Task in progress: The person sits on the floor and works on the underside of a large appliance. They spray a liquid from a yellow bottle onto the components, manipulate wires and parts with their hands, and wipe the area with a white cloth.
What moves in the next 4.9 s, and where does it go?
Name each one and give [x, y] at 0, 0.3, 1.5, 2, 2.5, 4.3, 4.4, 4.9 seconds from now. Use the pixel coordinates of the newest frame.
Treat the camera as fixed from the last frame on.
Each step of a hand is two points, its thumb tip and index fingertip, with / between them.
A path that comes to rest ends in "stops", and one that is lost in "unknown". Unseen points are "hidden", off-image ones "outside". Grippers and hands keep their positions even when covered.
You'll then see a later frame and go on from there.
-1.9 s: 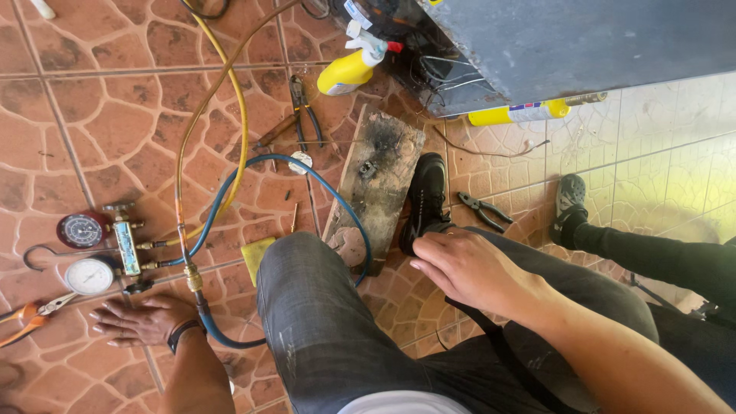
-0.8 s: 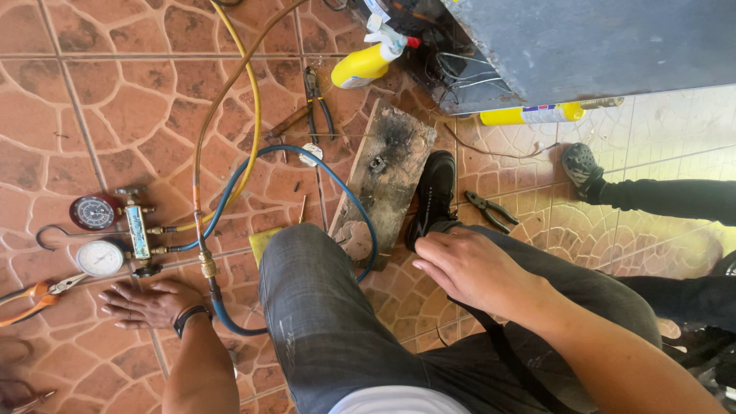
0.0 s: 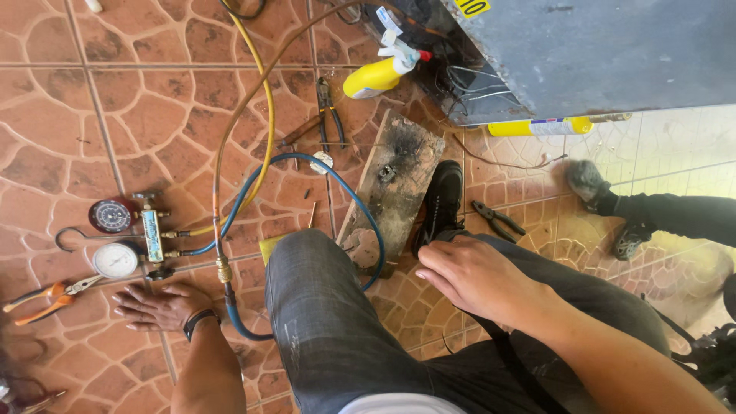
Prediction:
left hand: [159, 285]/[124, 285] [159, 284]/[122, 284] [150, 290]/[112, 291] [148, 283]/[110, 285] [151, 285]/[116, 285] [150, 280]/[111, 283] [148, 299]/[109, 302] [114, 320]/[85, 319]

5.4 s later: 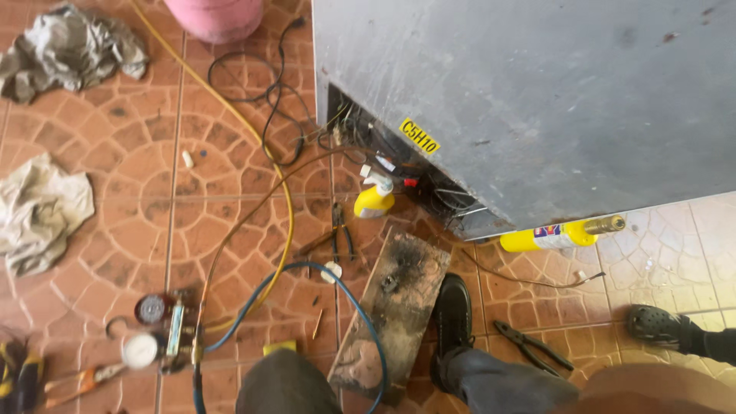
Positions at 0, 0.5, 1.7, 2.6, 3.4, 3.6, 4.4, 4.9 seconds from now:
yellow spray bottle: [374, 200] [374, 200] [374, 200] [512, 142] [620, 210] [612, 216] [619, 218] [603, 247]
bent copper tube: [253, 210] [253, 210] [253, 210] [253, 210] [253, 210] [253, 210] [253, 210] [286, 171]
left hand: [105, 360]/[95, 347] [355, 196]/[354, 185] [364, 203]/[360, 200] [350, 191]/[351, 201] [367, 222]/[366, 215] [366, 222]/[366, 216] [428, 156]/[433, 145] [437, 136]/[436, 130]
right hand: outside outside [444, 182]/[442, 184] [428, 166]/[429, 150] outside outside [447, 169]/[448, 153] [452, 165]/[449, 159]

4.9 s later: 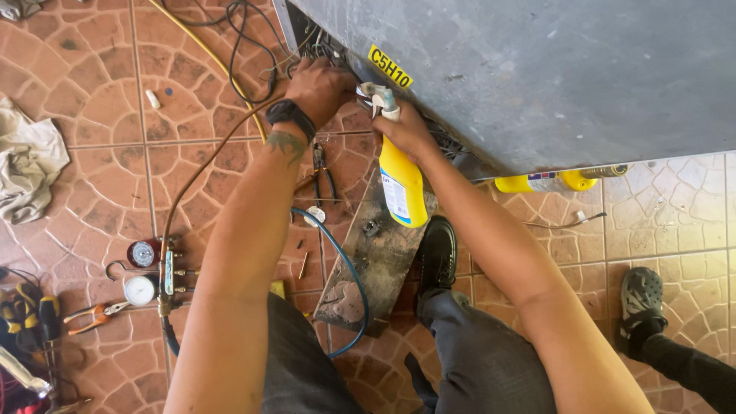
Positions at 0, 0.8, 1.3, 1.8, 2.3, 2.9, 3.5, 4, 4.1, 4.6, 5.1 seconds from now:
bent copper tube: [219, 147] [224, 155] [224, 157] [226, 158] [210, 160] [215, 161] stops
left hand: [352, 98]/[352, 93] [335, 97]/[357, 91] [339, 94]/[352, 89] [339, 96]/[352, 91] [339, 95]/[339, 94] [347, 101]/[350, 98] [352, 103]/[348, 97] [351, 102]/[351, 97] [353, 103]/[352, 98] [349, 102]/[348, 95] [334, 102]/[336, 96]

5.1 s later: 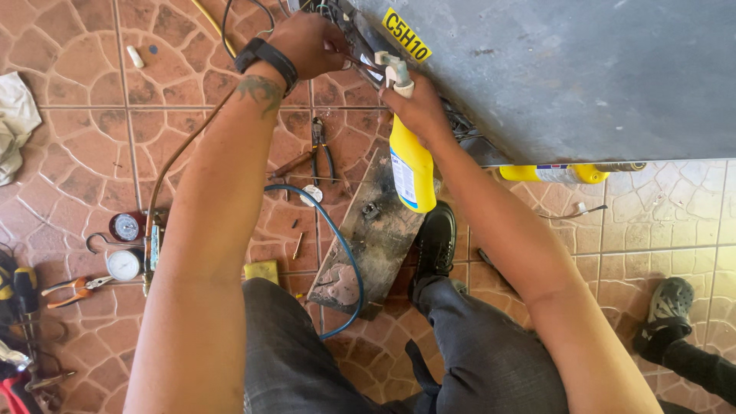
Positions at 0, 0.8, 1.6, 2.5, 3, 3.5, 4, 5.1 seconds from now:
yellow spray bottle: [411, 158] [403, 155] [402, 156] [408, 157] [420, 157] [423, 152] [421, 154] [427, 164]
bent copper tube: [207, 122] [204, 123] [194, 129] [196, 106] [207, 71] stops
left hand: [342, 60]/[344, 52] [350, 60]/[356, 52] [331, 51]/[341, 46] [345, 55]/[343, 51] [355, 55]/[356, 54] [379, 58]/[371, 53] [371, 51]/[371, 49] [363, 52]/[373, 47]
right hand: [382, 91]/[383, 83] [368, 90]/[369, 78] [364, 91]/[367, 79] [375, 91]/[378, 83] [386, 90]/[390, 78] [398, 95]/[405, 89] [397, 100]/[405, 96] [409, 108]/[417, 107]

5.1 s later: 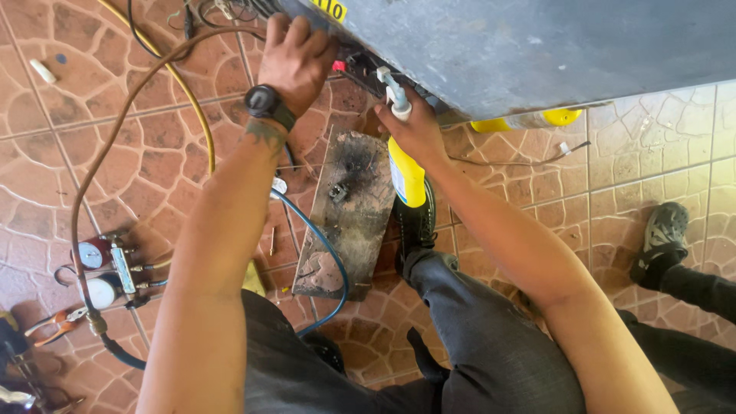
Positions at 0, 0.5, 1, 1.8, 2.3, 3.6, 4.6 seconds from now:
left hand: [320, 53]/[330, 46] [348, 66]/[351, 63] [370, 66]/[370, 67] [372, 76]/[375, 67] [366, 84]/[380, 64] [346, 74]/[387, 63] [326, 70]/[369, 57]
right hand: [378, 106]/[386, 102] [378, 108]/[386, 100] [382, 108]/[387, 104] [377, 102]/[382, 100] [393, 113]/[397, 110] [401, 110]/[406, 107] [374, 101]/[381, 86]

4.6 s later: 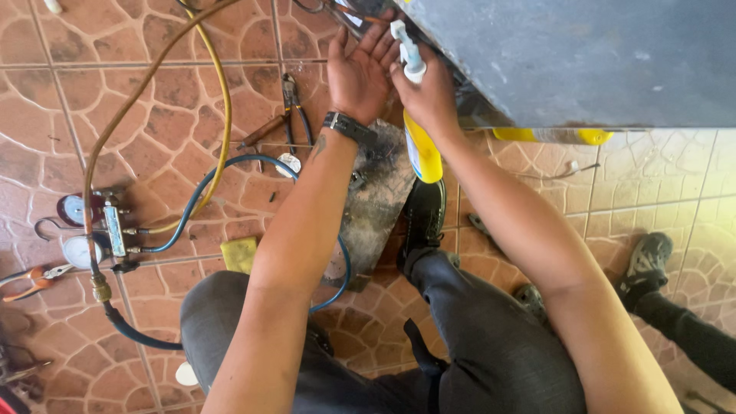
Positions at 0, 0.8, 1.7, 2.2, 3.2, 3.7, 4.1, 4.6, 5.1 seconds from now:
yellow spray bottle: [421, 136] [420, 134] [410, 130] [409, 128] [422, 136] [424, 148] [434, 156] [432, 147] [440, 128]
left hand: [343, 33]/[391, 21] [335, 29]/[381, 8] [320, 33]/[358, 7] [318, 34]/[355, 11] [330, 39]/[359, 15] [369, 54]/[367, 45] [365, 83]/[366, 88] [308, 157]/[307, 147] [332, 153]/[335, 129]
right hand: [394, 69]/[402, 54] [384, 66]/[393, 54] [368, 61]/[372, 52] [369, 61]/[370, 44] [403, 76]/[409, 69] [406, 89]/[413, 83] [415, 100]/[420, 92] [435, 103]/[440, 92] [449, 100]/[456, 78]

